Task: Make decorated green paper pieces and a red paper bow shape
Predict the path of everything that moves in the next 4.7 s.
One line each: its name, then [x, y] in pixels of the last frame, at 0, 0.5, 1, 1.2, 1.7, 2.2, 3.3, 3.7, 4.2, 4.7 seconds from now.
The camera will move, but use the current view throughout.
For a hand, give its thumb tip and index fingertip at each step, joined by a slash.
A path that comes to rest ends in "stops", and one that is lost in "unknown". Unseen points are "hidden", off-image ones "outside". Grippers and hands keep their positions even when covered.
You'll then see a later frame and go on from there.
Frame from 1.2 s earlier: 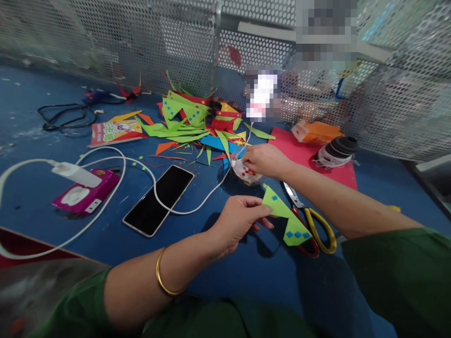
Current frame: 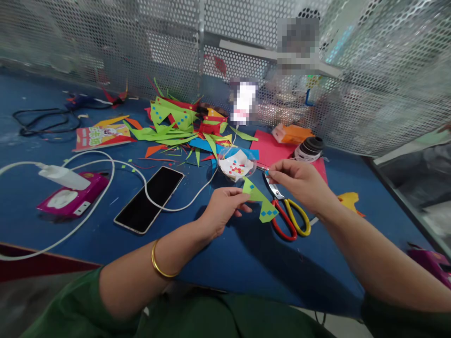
green paper cutout with blue diamonds: [261, 200] [262, 204] [267, 213] stops
red and yellow scissors: [285, 208] [285, 208] [285, 208] [285, 208] [285, 208] [286, 205] [284, 210] [311, 220] [289, 231] [286, 234]
small blue paper diamond: [267, 173] [269, 200] [271, 199] [268, 204] [264, 208] [263, 208] [259, 192] [256, 189] [254, 182] [253, 184]
left hand: [251, 195]/[254, 198] [247, 200]/[251, 199] [243, 192]/[240, 189] [261, 203]/[259, 203] [263, 209]/[261, 213] [265, 205]/[262, 209] [259, 193]/[258, 198] [258, 189]/[255, 194] [255, 186]/[252, 189] [259, 189]/[256, 193]
right hand: [266, 173]/[269, 178] [270, 197]/[269, 202] [275, 197]/[273, 203] [272, 202]/[271, 209] [269, 207]/[266, 211] [291, 225]/[287, 220] [289, 219]/[294, 204] [314, 206]/[285, 206] [274, 234]/[274, 211] [271, 239]/[271, 211]

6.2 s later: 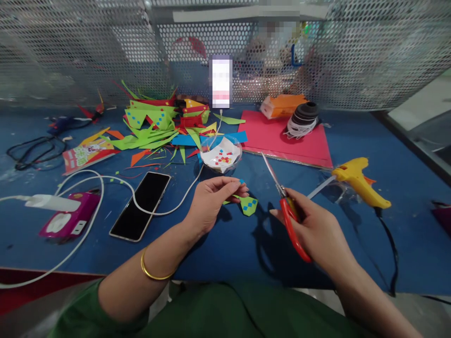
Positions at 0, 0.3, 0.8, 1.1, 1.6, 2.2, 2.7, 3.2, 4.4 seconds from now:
green paper cutout with blue diamonds: [245, 204] [245, 204] [245, 204] [245, 204] [245, 204] [231, 193] [236, 175] [235, 183] [241, 192]
red and yellow scissors: [288, 209] [278, 199] [268, 215] stops
small blue paper diamond: [242, 182] [243, 184] [247, 190] [246, 196] hidden hidden hidden [242, 183] [242, 185]
left hand: [241, 182]/[242, 184] [242, 184]/[243, 186] [249, 192]/[246, 198] [250, 196]/[246, 203] [217, 162]/[219, 182] [214, 165]/[216, 177] [238, 179]/[238, 178] [241, 186]/[244, 188] [244, 189]/[244, 191]
right hand: [275, 209]/[278, 192] [278, 205]/[284, 193] [267, 201]/[259, 194] [258, 198]/[250, 200] [260, 187]/[256, 191] [245, 190]/[242, 193] [253, 181]/[250, 186] [248, 180]/[247, 184] [244, 181]/[249, 176]

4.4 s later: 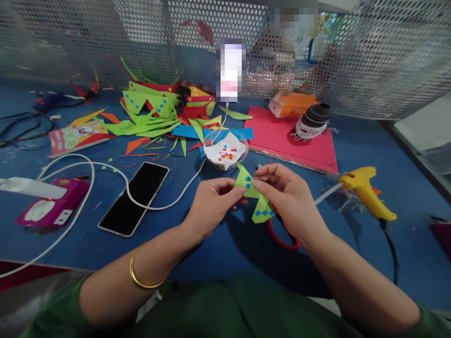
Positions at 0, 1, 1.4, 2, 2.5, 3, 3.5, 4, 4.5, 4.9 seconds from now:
green paper cutout with blue diamonds: [255, 194] [254, 197] [255, 193] [255, 193] [255, 192] [248, 185] stops
right hand: [251, 181]/[256, 176] [252, 187]/[254, 179] [254, 185]/[254, 176] [256, 186]/[255, 176] [259, 183]/[257, 173] [255, 182]/[250, 183] [252, 183]/[251, 185] [254, 182]/[253, 181] [255, 182]/[252, 182] [255, 181]/[252, 185]

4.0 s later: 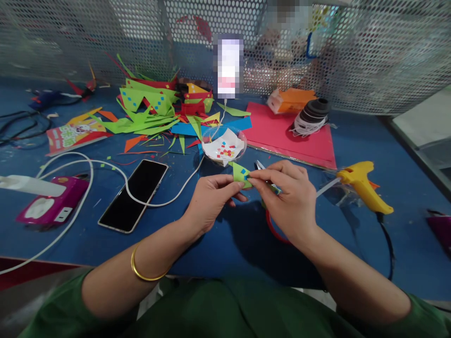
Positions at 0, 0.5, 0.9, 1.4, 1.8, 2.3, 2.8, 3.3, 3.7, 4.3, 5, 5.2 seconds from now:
green paper cutout with blue diamonds: [245, 177] [245, 176] [245, 177] [245, 178] [246, 178] [248, 183] [247, 185] [247, 183] [246, 178] [245, 177] [244, 180] [245, 181]

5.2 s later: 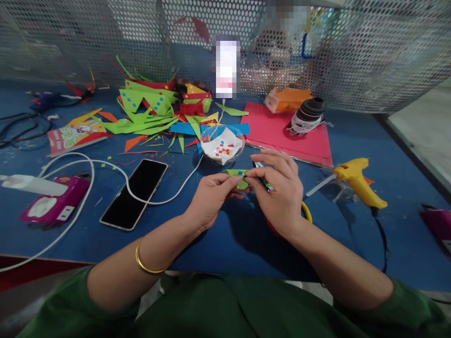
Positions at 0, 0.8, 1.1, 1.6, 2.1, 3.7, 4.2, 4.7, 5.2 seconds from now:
green paper cutout with blue diamonds: [242, 177] [243, 177] [246, 176] [252, 177] [255, 175] [257, 177] [258, 177] [254, 170] [253, 168]
yellow hot glue gun: [357, 179] [357, 179] [357, 179] [357, 179] [357, 179] [357, 179] [356, 175] [366, 200] [284, 216]
left hand: [247, 177]/[248, 182] [247, 176]/[249, 184] [246, 173]/[247, 177] [244, 172]/[241, 179] [244, 172]/[242, 178] [246, 174]/[242, 180] [246, 177]/[243, 182] [244, 177]/[238, 179] [244, 177]/[241, 175]
right hand: [251, 173]/[247, 178] [251, 172]/[247, 178] [258, 168]/[252, 163] [295, 153]/[292, 146] [307, 169]/[305, 161] [336, 169]/[348, 149] [346, 188]/[357, 191] [327, 204]/[321, 193] [267, 218]/[271, 209]

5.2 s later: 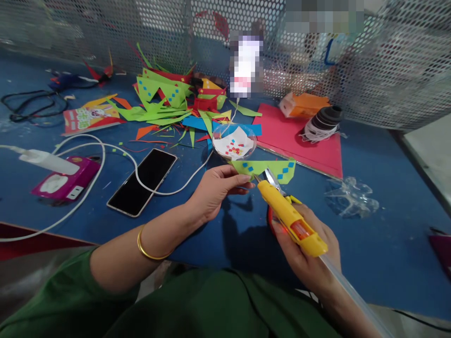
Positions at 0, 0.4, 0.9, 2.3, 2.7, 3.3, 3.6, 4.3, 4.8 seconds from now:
green paper cutout with blue diamonds: [264, 169] [264, 170] [264, 170] [263, 169] [262, 169] [260, 165] [259, 166] [264, 182] [257, 192]
yellow hot glue gun: [292, 221] [290, 219] [289, 218] [289, 219] [288, 219] [290, 218] [359, 198] [364, 193] [364, 193]
left hand: [255, 178]/[251, 175] [254, 179]/[252, 173] [256, 178]/[252, 173] [255, 178]/[251, 173] [255, 177]/[251, 173] [252, 175]/[248, 171] [252, 173]/[247, 173] [255, 185]/[254, 185] [243, 190]/[245, 188]
right hand: [274, 221]/[278, 213] [273, 221]/[278, 213] [272, 220]/[279, 217] [272, 220]/[280, 219] [272, 221]/[278, 220] [275, 220]/[282, 221] [337, 205]/[342, 198] [365, 188]/[370, 183] [238, 141]/[234, 144]

